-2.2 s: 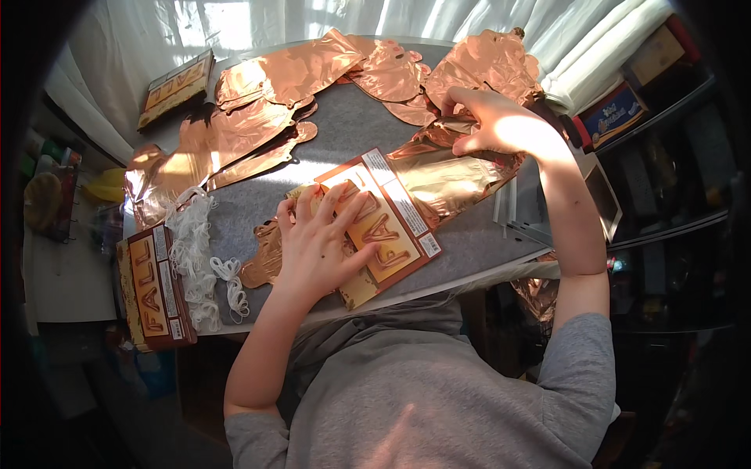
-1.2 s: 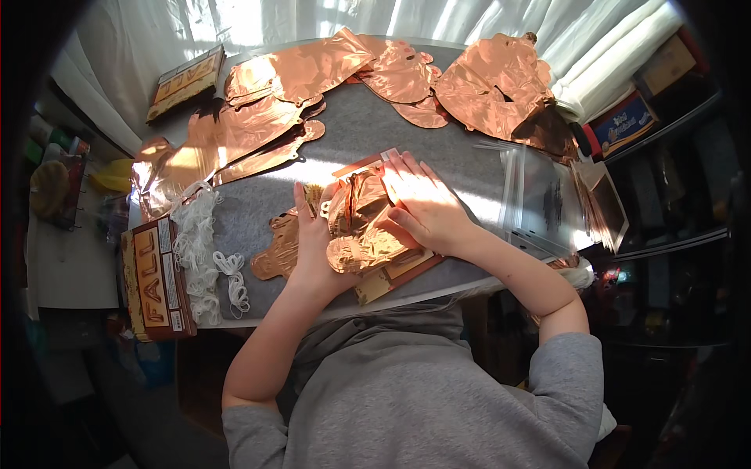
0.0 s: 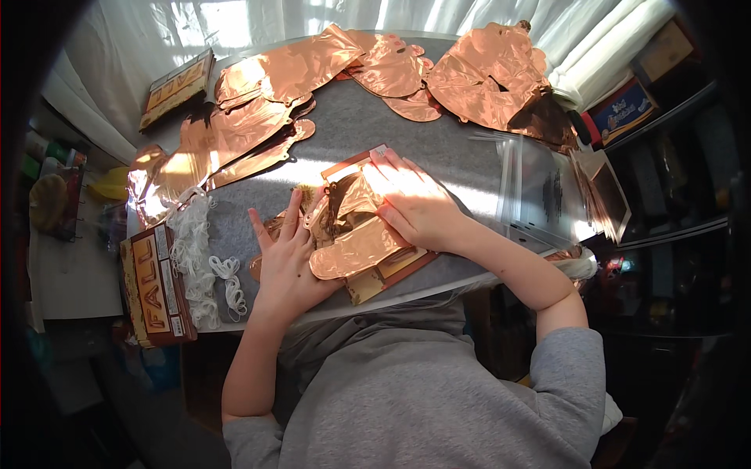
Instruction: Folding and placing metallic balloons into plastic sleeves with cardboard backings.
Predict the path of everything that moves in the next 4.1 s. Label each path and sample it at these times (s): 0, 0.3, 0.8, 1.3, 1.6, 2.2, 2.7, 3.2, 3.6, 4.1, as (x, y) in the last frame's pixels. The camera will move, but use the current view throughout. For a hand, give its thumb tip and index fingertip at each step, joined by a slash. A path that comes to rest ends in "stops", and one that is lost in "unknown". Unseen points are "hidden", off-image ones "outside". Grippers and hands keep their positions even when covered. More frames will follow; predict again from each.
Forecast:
copper foil balloon: (356, 229) (352, 225) (337, 228) (336, 227) (340, 224) (290, 234) (306, 236) (307, 239) (303, 239) (305, 250)
FALL printed cardboard backing: (385, 272) (382, 269) (388, 261) (387, 265) (374, 279) (380, 213) (398, 186) (389, 214) (378, 216) (378, 214)
left hand: (347, 273)/(332, 207) (343, 273)/(329, 208) (376, 304)/(377, 279) (358, 311)/(361, 293) (342, 329)/(343, 322) (351, 286)/(354, 277) (361, 284)/(357, 265) (344, 292)/(344, 278) (342, 290)/(342, 274) (319, 339)/(281, 299)
right hand: (383, 210)/(375, 178) (378, 208)/(371, 167) (379, 204)/(372, 162) (381, 204)/(374, 166) (379, 206)/(372, 167) (394, 170)/(368, 171) (445, 153)/(438, 120) (380, 220)/(366, 182) (371, 218)/(346, 191) (370, 221)/(346, 194)

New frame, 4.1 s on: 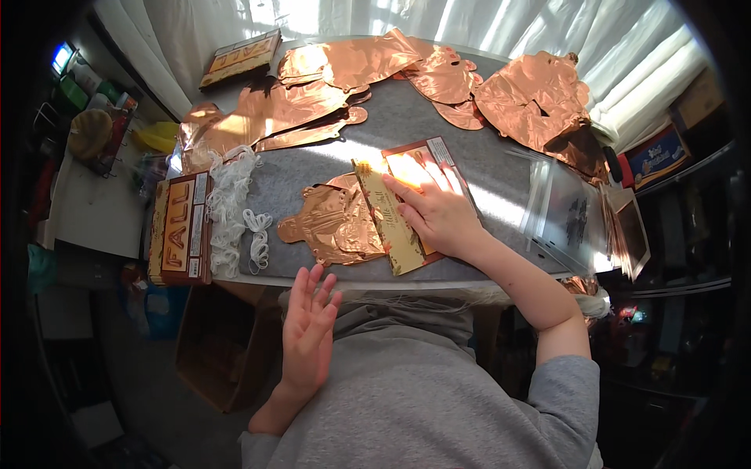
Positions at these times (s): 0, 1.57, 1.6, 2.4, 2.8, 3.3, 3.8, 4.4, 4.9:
copper foil balloon: (338, 220) (377, 192) (369, 190) (405, 204) (415, 209) (425, 209) (424, 206) (415, 220) (426, 263)
FALL printed cardboard backing: (411, 205) (418, 210) (416, 208) (425, 237) (428, 240) (445, 217) (549, 208) (501, 221) (501, 221)
left hand: (330, 304)/(303, 262) (375, 226)/(368, 199) (371, 220)/(360, 190) (405, 236)/(397, 191) (414, 239)/(417, 188) (415, 240)/(418, 188) (414, 241)/(418, 190) (412, 273)/(398, 209) (375, 269)/(373, 186)
right hand: (403, 210)/(385, 180) (408, 214)/(407, 179) (408, 214)/(406, 182) (438, 193)/(426, 170) (436, 191)/(442, 139) (428, 304)/(432, 251) (559, 269)/(560, 251) (406, 289)/(405, 250) (451, 303)/(445, 280)

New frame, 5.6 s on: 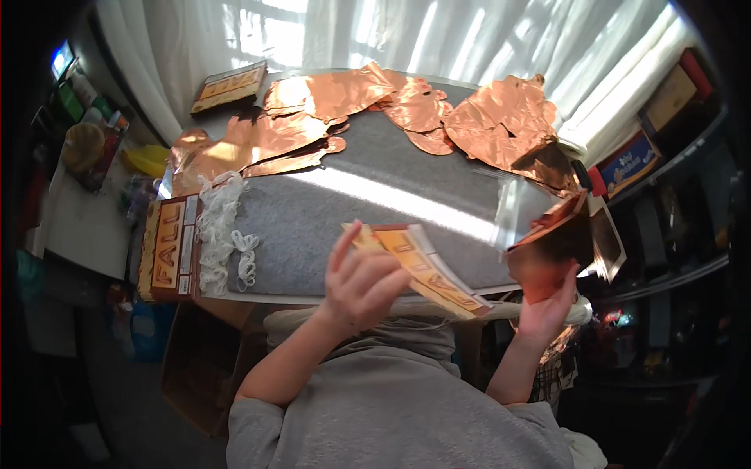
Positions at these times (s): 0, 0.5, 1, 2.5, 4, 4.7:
copper foil balloon: (552, 249) (534, 250) (510, 239) (387, 237) (385, 270) (377, 279)
FALL printed cardboard backing: (420, 267) (392, 233) (382, 230) (382, 230) (374, 264) (370, 269)
clear plastic sleeve: hidden hidden hidden hidden (533, 235) (458, 211)
left hand: (402, 276)/(408, 269) (384, 198)/(377, 188) (260, 267)/(256, 263) (382, 245)/(364, 203) (372, 315)/(380, 243) (371, 313)/(384, 255)
right hand: (575, 270)/(567, 251) (563, 272)/(554, 254) (545, 256)/(535, 239) (396, 230)/(401, 203) (530, 240)/(533, 234) (459, 246)/(457, 228)

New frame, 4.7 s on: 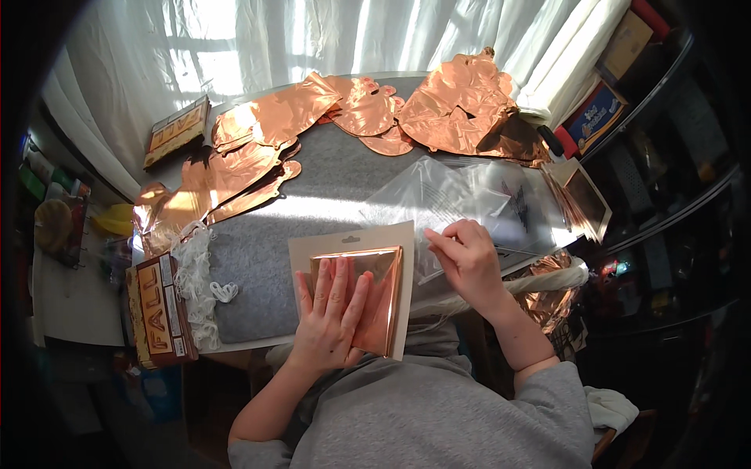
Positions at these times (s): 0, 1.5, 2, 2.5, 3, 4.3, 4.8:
copper foil balloon: (361, 299) (385, 317) (387, 316) (394, 312) (395, 310) (392, 288) (417, 231)
FALL printed cardboard backing: (352, 291) (380, 311) (379, 311) (386, 308) (387, 303) (384, 285) (409, 233)
clear plastic sleeve: (428, 211) (388, 215) (392, 223) (399, 227) (401, 223) (412, 214) (407, 214)
left hand: (365, 333)/(362, 275) (375, 356)/(392, 302) (377, 354)/(395, 297) (379, 355)/(401, 294) (384, 350)/(401, 291) (383, 340)/(395, 330) (410, 294)/(410, 287)
right hand: (437, 245)/(431, 228) (441, 266)/(439, 261) (434, 274)/(424, 265) (422, 279)/(412, 262) (418, 278)/(408, 270) (406, 270)/(377, 240) (407, 272)/(381, 243)

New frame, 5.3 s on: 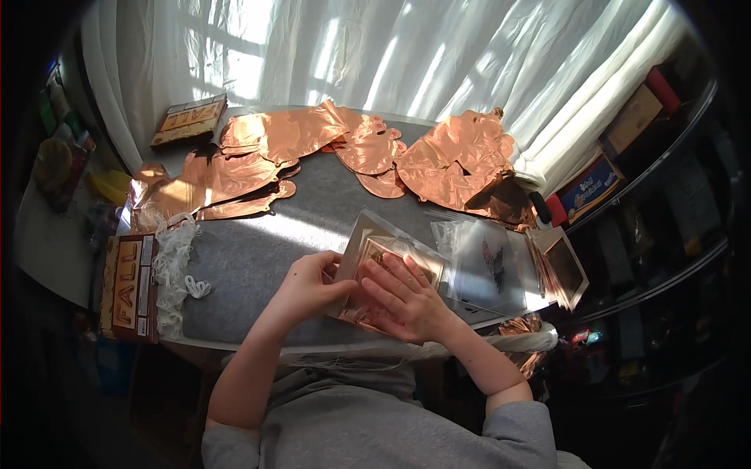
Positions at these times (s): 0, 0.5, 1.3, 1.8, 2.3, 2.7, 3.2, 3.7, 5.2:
copper foil balloon: (390, 276) (358, 304) (324, 315) (326, 314) (335, 309) (306, 300) (298, 290) (298, 286) (300, 282)
FALL printed cardboard backing: (387, 273) (358, 296) (322, 305) (325, 304) (334, 300) (300, 285) (292, 283) (290, 281) (292, 277)
white string bundle: hidden hidden hidden hidden hidden (349, 351) (349, 351) (363, 341) (347, 330)
clear plastic sleeve: (387, 270) (358, 306) (324, 315) (326, 314) (335, 312) (304, 291) (294, 283) stops
left hand: (347, 283)/(339, 257) (304, 307)/(304, 296) (275, 296)/(282, 293) (271, 298)/(282, 293) (295, 305)/(289, 283) (276, 303)/(229, 257) (265, 297)/(259, 274) (312, 332)/(295, 288) (317, 323)/(298, 301)
right hand: (374, 321)/(361, 282) (410, 288)/(426, 246) (413, 291)/(382, 285) (411, 284)/(388, 290) (395, 291)/(383, 269) (363, 335)/(378, 276) (373, 311)/(379, 278) (393, 337)/(382, 328) (361, 319)/(342, 307)

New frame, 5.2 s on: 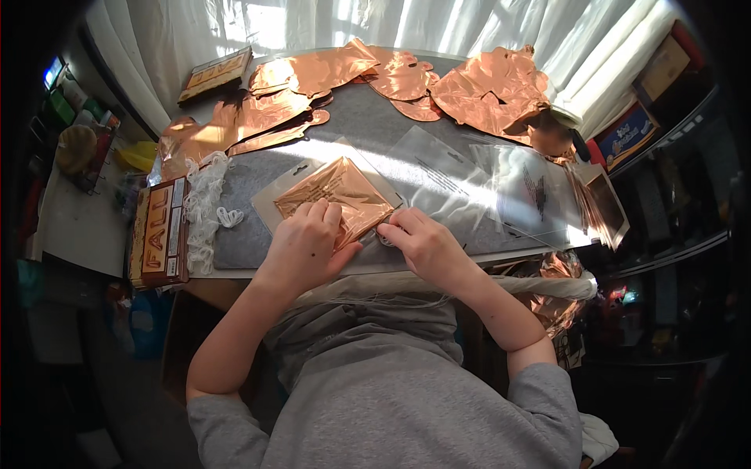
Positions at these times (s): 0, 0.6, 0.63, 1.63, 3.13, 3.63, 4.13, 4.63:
copper foil balloon: (337, 202) (342, 190) (342, 188) (345, 189) (339, 209) (339, 209) (337, 210) hidden
white string bundle: (386, 238) (362, 239) (351, 243) hidden hidden hidden hidden hidden
left hand: (355, 246)/(335, 222) (329, 219)/(323, 206) (327, 216)/(323, 204) (331, 220)/(325, 208) (362, 232)/(373, 193) stops
right hand: (401, 242)/(381, 228) (379, 229)/(360, 218) (373, 234)/(354, 224) (341, 265)/(339, 239) (478, 140)/(479, 132) (429, 217)/(426, 210) (521, 165)/(524, 134) (442, 228)/(437, 227)

